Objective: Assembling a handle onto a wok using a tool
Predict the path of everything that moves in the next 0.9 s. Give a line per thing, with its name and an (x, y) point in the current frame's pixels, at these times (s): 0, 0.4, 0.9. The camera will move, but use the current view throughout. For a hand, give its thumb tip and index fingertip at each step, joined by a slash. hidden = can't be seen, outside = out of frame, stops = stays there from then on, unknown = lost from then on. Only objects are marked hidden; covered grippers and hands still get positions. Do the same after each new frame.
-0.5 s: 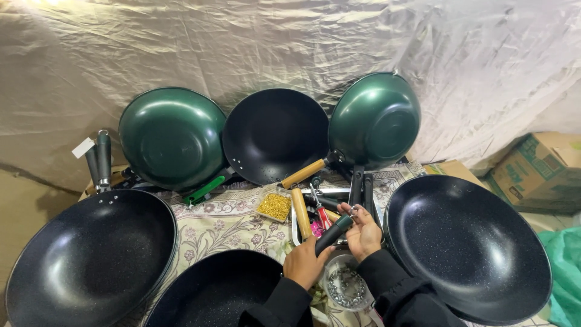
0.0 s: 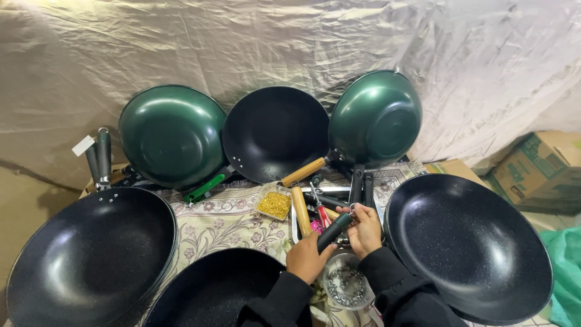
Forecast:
left hand: (336, 246)/(320, 242) (345, 226)/(338, 219) (343, 226)/(335, 223)
right hand: (356, 206)/(358, 207) (357, 206)/(358, 209) (348, 221)/(349, 201)

